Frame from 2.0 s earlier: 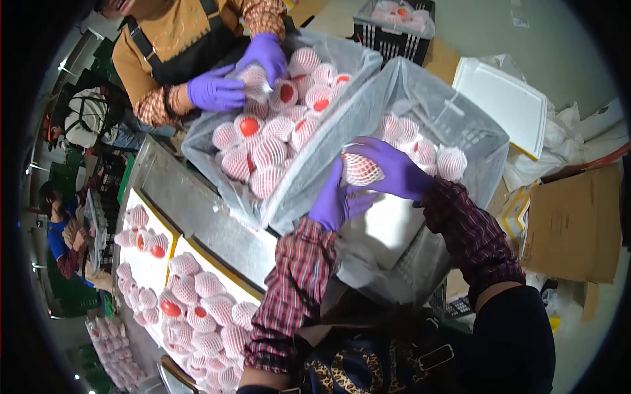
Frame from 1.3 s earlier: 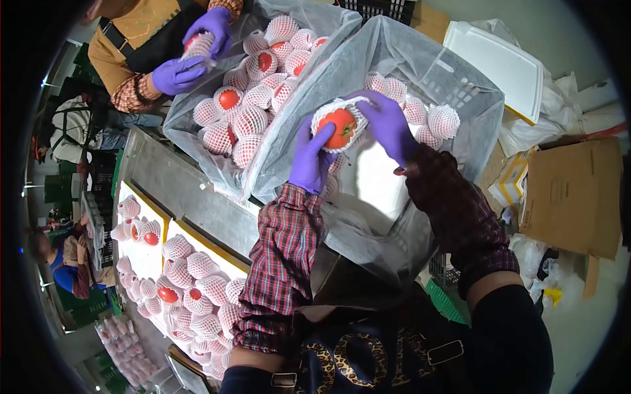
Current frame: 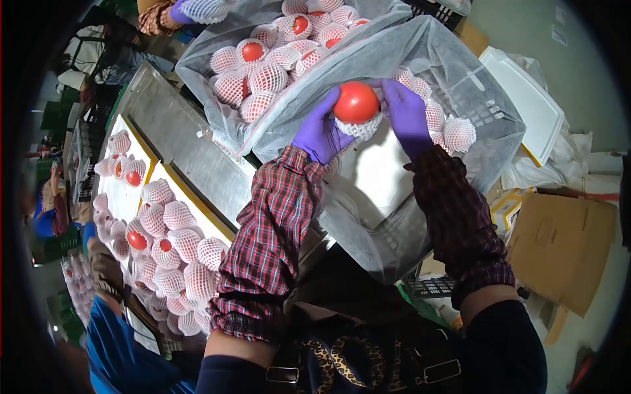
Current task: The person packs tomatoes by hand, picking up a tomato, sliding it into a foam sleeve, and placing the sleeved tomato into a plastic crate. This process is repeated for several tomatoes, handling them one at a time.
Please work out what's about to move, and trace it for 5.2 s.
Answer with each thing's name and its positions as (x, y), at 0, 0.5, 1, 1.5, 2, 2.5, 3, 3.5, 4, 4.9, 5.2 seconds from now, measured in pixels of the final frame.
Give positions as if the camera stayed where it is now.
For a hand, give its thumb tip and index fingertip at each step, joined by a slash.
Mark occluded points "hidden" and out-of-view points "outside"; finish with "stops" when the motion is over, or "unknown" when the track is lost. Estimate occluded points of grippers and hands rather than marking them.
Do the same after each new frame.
tomato in white foam sleeve: (357, 106) (362, 102) (367, 103) (357, 105) (340, 107) (129, 266) (141, 259) stops
tomato in white foam sleeve: hidden hidden hidden hidden hidden hidden (437, 125) (402, 129) (381, 123) (373, 124) (380, 122)
left hand: (335, 90)/(355, 94) (334, 93)/(354, 97) (348, 100)/(352, 90) (336, 93)/(355, 87) (340, 107)/(320, 84) (137, 264)/(116, 255) (192, 242)/(161, 228) (383, 115)/(383, 113) (379, 113)/(351, 102) (356, 113)/(357, 103) (352, 114)/(357, 106)
right hand: (377, 92)/(374, 83) (363, 103)/(370, 82) (372, 94)/(371, 82) (372, 99)/(363, 96) (385, 95)/(379, 95) (384, 109)/(385, 106) (435, 128)/(435, 106) (412, 143)/(403, 101) (393, 109)/(384, 103) (391, 133)/(384, 89) (388, 148)/(384, 96)

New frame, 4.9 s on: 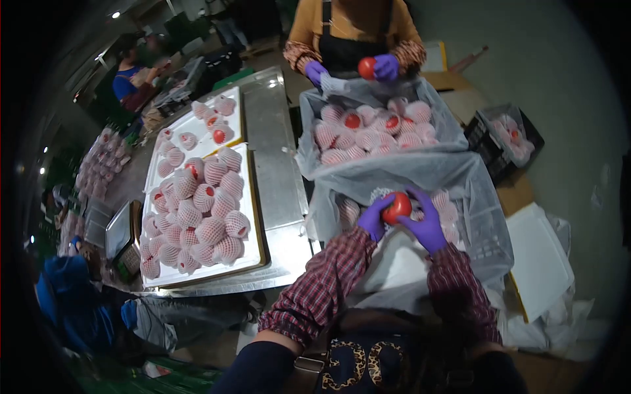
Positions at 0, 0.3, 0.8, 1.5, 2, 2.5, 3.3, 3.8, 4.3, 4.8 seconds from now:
tomato in white foam sleeve: (395, 207) (398, 206) (411, 198) (419, 193) (402, 197) (411, 206) (245, 121) (199, 147) (200, 141) (200, 135)
tomato in white foam sleeve: hidden hidden hidden hidden hidden hidden hidden hidden (422, 230) (387, 191)
left hand: (389, 195)/(394, 192) (386, 193)/(392, 191) (395, 195)/(388, 186) (385, 193)/(392, 194) (409, 204)/(397, 186) (400, 197)/(414, 195) (238, 117)/(236, 113) (204, 143)/(198, 136) (274, 96)/(279, 89) (384, 185)/(390, 179)
right hand: (402, 216)/(412, 188) (395, 223)/(409, 190) (425, 191)/(409, 200) (424, 195)/(426, 182) (428, 190)/(412, 203) (408, 206)/(399, 195) (378, 208)/(378, 205) (417, 220)/(416, 221) (417, 235)/(431, 224) (401, 183)/(393, 199)

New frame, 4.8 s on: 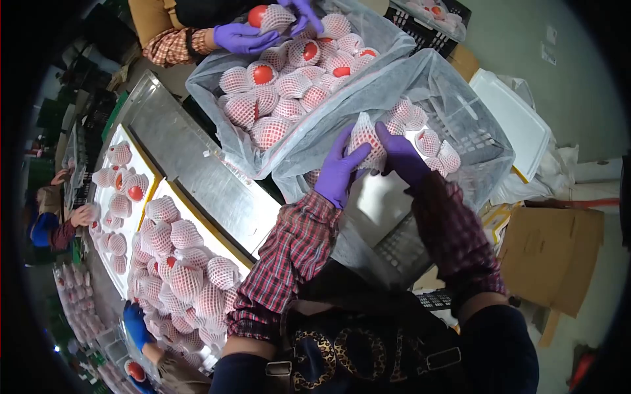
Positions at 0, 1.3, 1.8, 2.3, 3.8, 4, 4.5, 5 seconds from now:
tomato in white foam sleeve: (366, 144) (377, 130) (362, 150) (368, 154) hidden hidden hidden hidden
left hand: (363, 142)/(360, 126) (339, 137)/(348, 139) (349, 135)/(364, 138) (349, 135)/(372, 137) (344, 135)/(353, 131) (347, 134)/(352, 131) (354, 133)/(361, 122) (365, 139)/(343, 125)
right hand: (379, 126)/(372, 146) (382, 133)/(372, 123) (381, 130)/(375, 133) (364, 160)/(356, 138) (398, 133)/(401, 121) (387, 142)/(386, 131) (369, 135)/(375, 112) (385, 133)/(380, 123)

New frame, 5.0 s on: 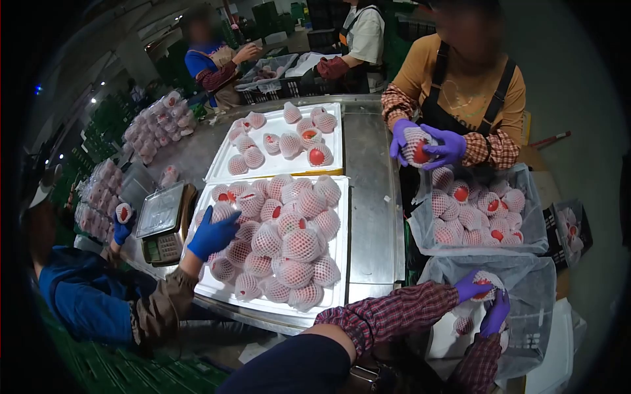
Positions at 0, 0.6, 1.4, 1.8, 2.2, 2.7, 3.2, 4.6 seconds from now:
tomato in white foam sleeve: (485, 287) (485, 281) (500, 285) (492, 282) (488, 292) (529, 291) hidden hidden
left hand: (490, 285)/(481, 268) (483, 262)/(491, 269) (492, 287)/(490, 273) (493, 297)/(494, 278) (492, 281)/(497, 283) (487, 273)/(486, 278) (484, 273)/(485, 280) (492, 270)/(497, 282)
right hand: (499, 291)/(499, 284) (489, 290)/(492, 283) (514, 286)/(499, 277) (508, 285)/(491, 288) (485, 298)/(493, 284) (524, 295)/(534, 281) (509, 306)/(508, 309) (497, 292)/(495, 284)

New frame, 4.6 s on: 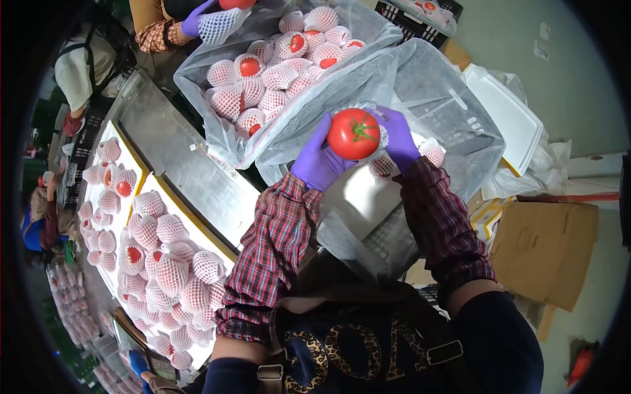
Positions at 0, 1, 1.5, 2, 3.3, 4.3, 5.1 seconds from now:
tomato in white foam sleeve: (355, 134) (355, 127) (360, 118) (350, 133) (125, 299) hidden hidden
tomato in white foam sleeve: hidden hidden hidden hidden (362, 162) (328, 136) (341, 128)
left hand: (324, 114)/(353, 116) (331, 113)/(358, 117) (334, 118)/(338, 120) (325, 119)/(352, 112) (129, 292)/(118, 297) (302, 123)/(326, 125) (352, 151)/(330, 119)
right hand: (371, 121)/(361, 114) (377, 110)/(368, 109) (359, 121)/(365, 96) (343, 150)/(336, 121) (355, 163)/(358, 152) (360, 123)/(360, 108) (365, 117)/(351, 120)

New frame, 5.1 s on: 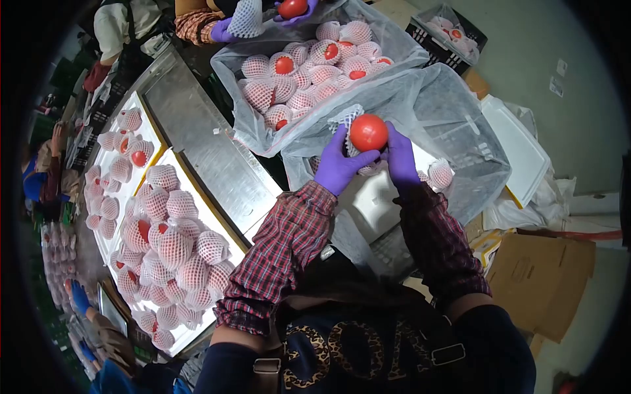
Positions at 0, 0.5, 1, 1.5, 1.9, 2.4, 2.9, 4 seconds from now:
tomato in white foam sleeve: (367, 133) (373, 142) (366, 134) (371, 135) (373, 131) (362, 144) (343, 146) hidden
left hand: (375, 154)/(358, 124) (380, 168)/(363, 132) (371, 150)/(360, 127) (351, 131)/(365, 135) (347, 135)/(344, 130) (346, 138)/(353, 125) (347, 158)/(325, 127) (246, 157)/(257, 144)
right hand: (389, 127)/(375, 128) (385, 129)/(378, 124) (388, 126)/(383, 115) (388, 129)/(379, 119) (375, 133)/(378, 114) (378, 135)/(361, 133) (363, 142)/(358, 132) (404, 206)/(401, 195)

